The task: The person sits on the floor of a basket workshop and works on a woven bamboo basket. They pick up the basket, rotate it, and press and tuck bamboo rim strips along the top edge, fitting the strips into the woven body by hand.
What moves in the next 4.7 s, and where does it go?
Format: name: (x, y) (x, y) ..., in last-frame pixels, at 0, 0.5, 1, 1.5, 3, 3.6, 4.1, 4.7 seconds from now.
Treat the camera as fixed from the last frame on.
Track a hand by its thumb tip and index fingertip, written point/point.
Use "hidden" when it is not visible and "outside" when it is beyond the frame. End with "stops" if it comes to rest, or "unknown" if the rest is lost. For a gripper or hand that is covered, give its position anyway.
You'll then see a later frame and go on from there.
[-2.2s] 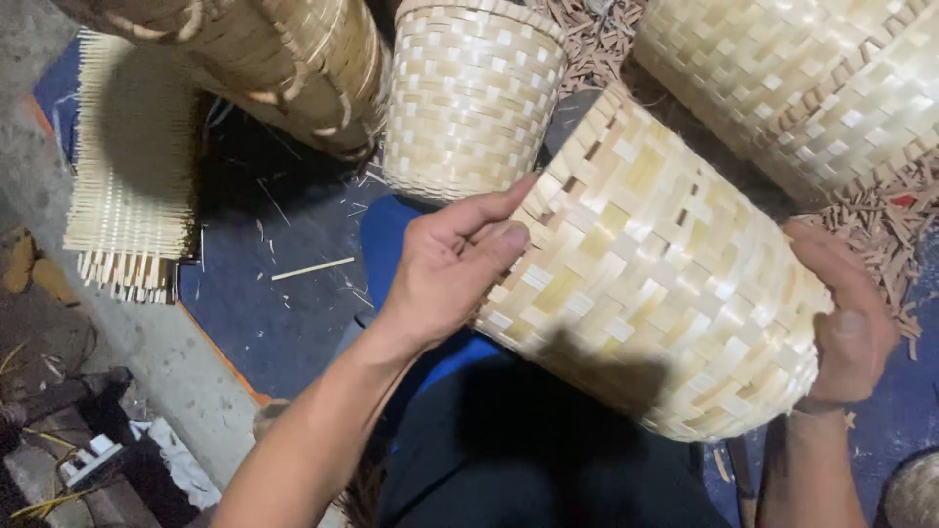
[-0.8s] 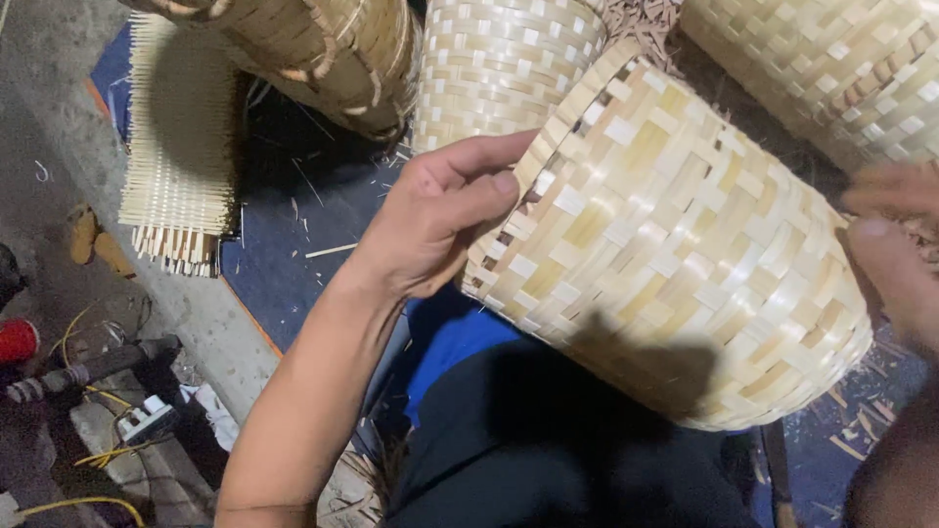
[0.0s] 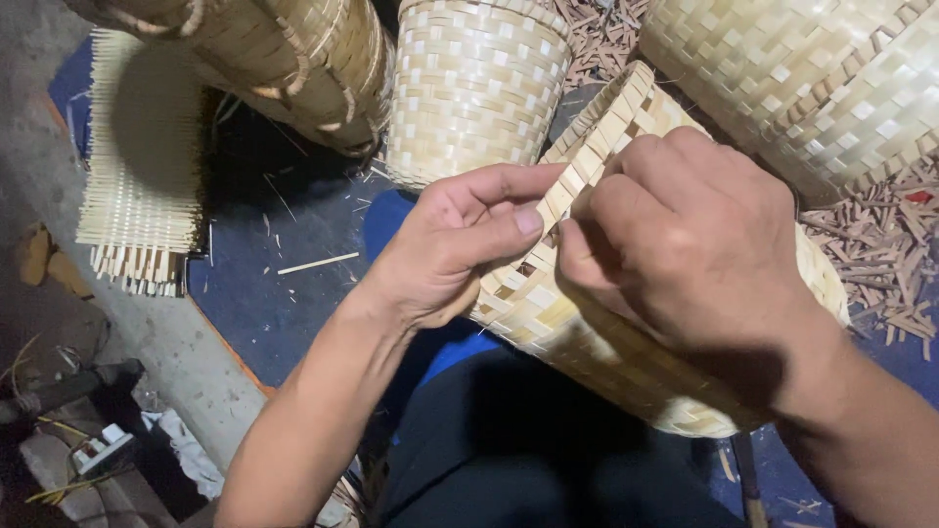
small woven bamboo basket: (653, 261) (652, 252) (657, 252) (660, 254) (684, 267) (697, 267) (689, 265) (662, 265)
left hand: (533, 220)/(564, 179) (522, 222)/(558, 181) (520, 215)/(531, 167) (523, 236)/(520, 206) (540, 255)/(532, 226) (577, 250)/(564, 216) (577, 251)/(568, 208) (554, 258)/(569, 175)
right hand: (572, 220)/(614, 228) (617, 204)/(639, 205) (752, 313)/(789, 216) (748, 315)/(791, 216) (871, 333)/(815, 283) (646, 250)/(657, 217) (628, 210)/(658, 219) (662, 252)/(689, 220)

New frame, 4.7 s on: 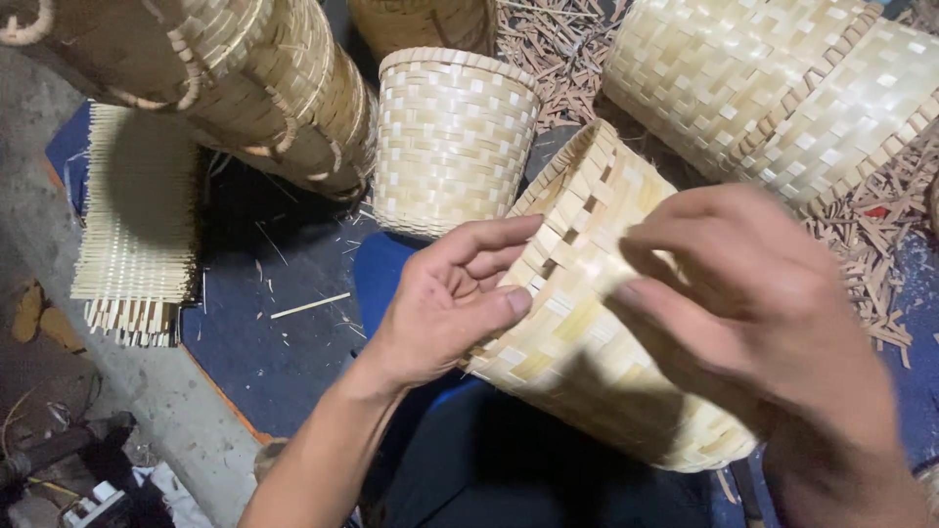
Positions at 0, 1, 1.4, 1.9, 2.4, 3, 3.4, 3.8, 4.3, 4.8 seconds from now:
small woven bamboo basket: (624, 301) (637, 303) (620, 304) (625, 291) (640, 291) (645, 285) (652, 288) (653, 290) (652, 290) (618, 287)
left hand: (522, 298)/(535, 219) (525, 280)/(516, 237) (525, 253)/(525, 189) (534, 282)/(538, 217) (551, 282)/(554, 219) (563, 284)/(568, 219) (551, 282)/(558, 223) (548, 287)/(559, 224) (538, 291)/(546, 224) (498, 283)/(496, 229)
right hand: (625, 288)/(646, 257) (755, 395)/(765, 306) (776, 351)/(757, 280) (782, 333)/(772, 276) (579, 269)/(611, 234) (585, 267)/(617, 243) (587, 257)/(621, 237) (585, 263)/(613, 249) (583, 277)/(620, 260) (736, 323)/(746, 262)

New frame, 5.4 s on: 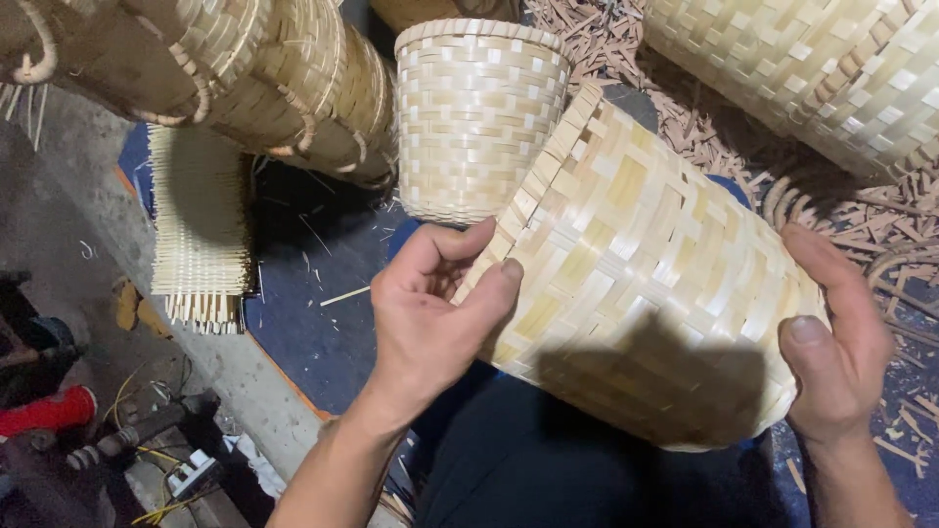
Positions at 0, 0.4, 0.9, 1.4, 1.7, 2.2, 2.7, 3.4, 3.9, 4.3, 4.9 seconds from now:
small woven bamboo basket: (643, 276) (641, 276) (646, 272) (634, 278) (641, 276) (630, 272) (626, 274) (634, 279) (626, 276) (618, 268) (630, 256)
left hand: (510, 270)/(494, 237) (511, 278)/(489, 252) (510, 275)/(503, 231) (508, 256)/(487, 225) (506, 271)/(514, 222) (507, 272)/(517, 228) (506, 273)/(514, 228) (506, 275)/(517, 231) (501, 268)/(511, 224) (491, 258)/(499, 206) (513, 264)/(517, 209)
right hand: (799, 322)/(796, 249) (796, 321)/(790, 245) (807, 316)/(802, 239) (790, 309)/(796, 229) (607, 299)/(605, 267) (567, 293)/(529, 267) (571, 302)/(519, 265) (574, 303)/(526, 271) (643, 282)/(636, 224) (775, 298)/(767, 227) (782, 289)/(797, 220)

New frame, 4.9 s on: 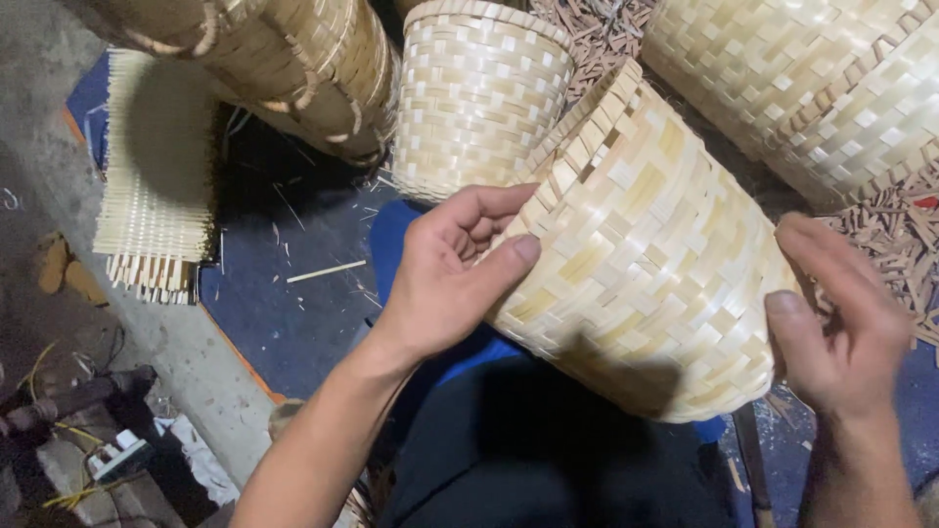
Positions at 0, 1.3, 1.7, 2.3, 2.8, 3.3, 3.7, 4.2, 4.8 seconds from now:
small woven bamboo basket: (646, 252) (658, 254) (659, 257) (656, 254) (665, 251) (666, 247) (670, 247) (660, 241) (680, 231)
left hand: (534, 250)/(540, 197) (559, 263)/(565, 240) (550, 254)/(551, 227) (545, 248)/(541, 218) (554, 256)/(557, 220) (555, 258)/(559, 218) (564, 263)/(571, 218) (561, 257)/(563, 202) (570, 268)/(584, 198)
right hand: (783, 294)/(798, 233) (582, 288)/(566, 251) (574, 282)/(557, 243) (571, 271)/(554, 236) (569, 243)/(590, 228) (566, 246)/(592, 229) (577, 245)/(601, 230) (639, 276)/(661, 214) (628, 264)/(694, 141)

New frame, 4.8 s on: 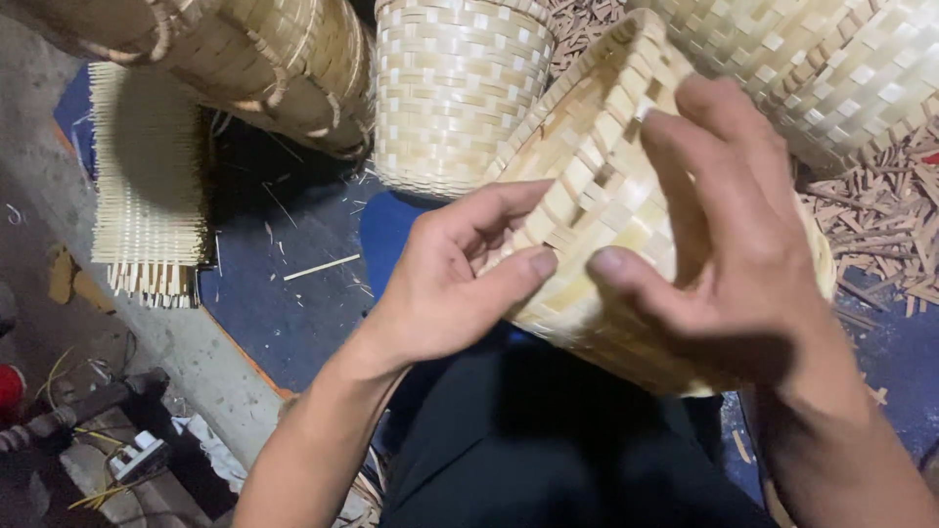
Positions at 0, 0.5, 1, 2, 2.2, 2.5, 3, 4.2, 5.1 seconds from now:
left hand: (543, 262)/(555, 187) (547, 262)/(547, 200) (541, 253)/(546, 191) (550, 270)/(563, 199) (549, 268)/(560, 197) (549, 269)/(559, 200) (545, 266)/(555, 197) (540, 260)/(553, 188) (531, 238)/(536, 161)
right hand: (602, 254)/(662, 122) (573, 240)/(639, 103) (556, 241)/(623, 103) (586, 261)/(588, 239) (584, 260)/(587, 244) (585, 263)/(590, 244) (585, 259)/(581, 246) (568, 256)/(555, 238) (566, 236)/(548, 205)

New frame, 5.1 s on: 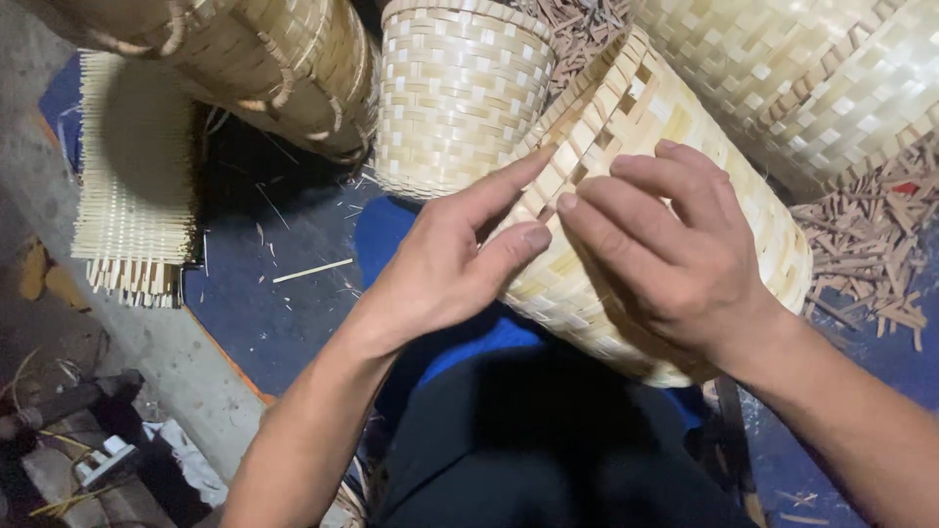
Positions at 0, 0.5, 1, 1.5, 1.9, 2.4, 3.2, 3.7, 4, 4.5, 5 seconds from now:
small woven bamboo basket: (653, 220) (619, 240) (624, 235) (627, 239) (617, 236) (607, 233) (606, 232) (614, 232) stops
left hand: (540, 236)/(547, 163) (544, 260)/(575, 196) (540, 251)/(562, 203) (528, 243)/(537, 187) (524, 232)/(523, 170) (512, 236)/(514, 179) (512, 236)/(510, 186) (511, 235)/(508, 176) (506, 228)/(501, 165) (508, 229)/(503, 177) (509, 236)/(505, 180)
right hand: (576, 235)/(562, 202) (569, 263)/(559, 239) (569, 261)/(552, 238) (558, 257)/(540, 229) (548, 241)/(530, 215) (545, 249)/(523, 219) (545, 249)/(521, 223) (550, 246)/(522, 218) (534, 240)/(520, 211) (548, 250)/(522, 220) (551, 252)/(523, 223)

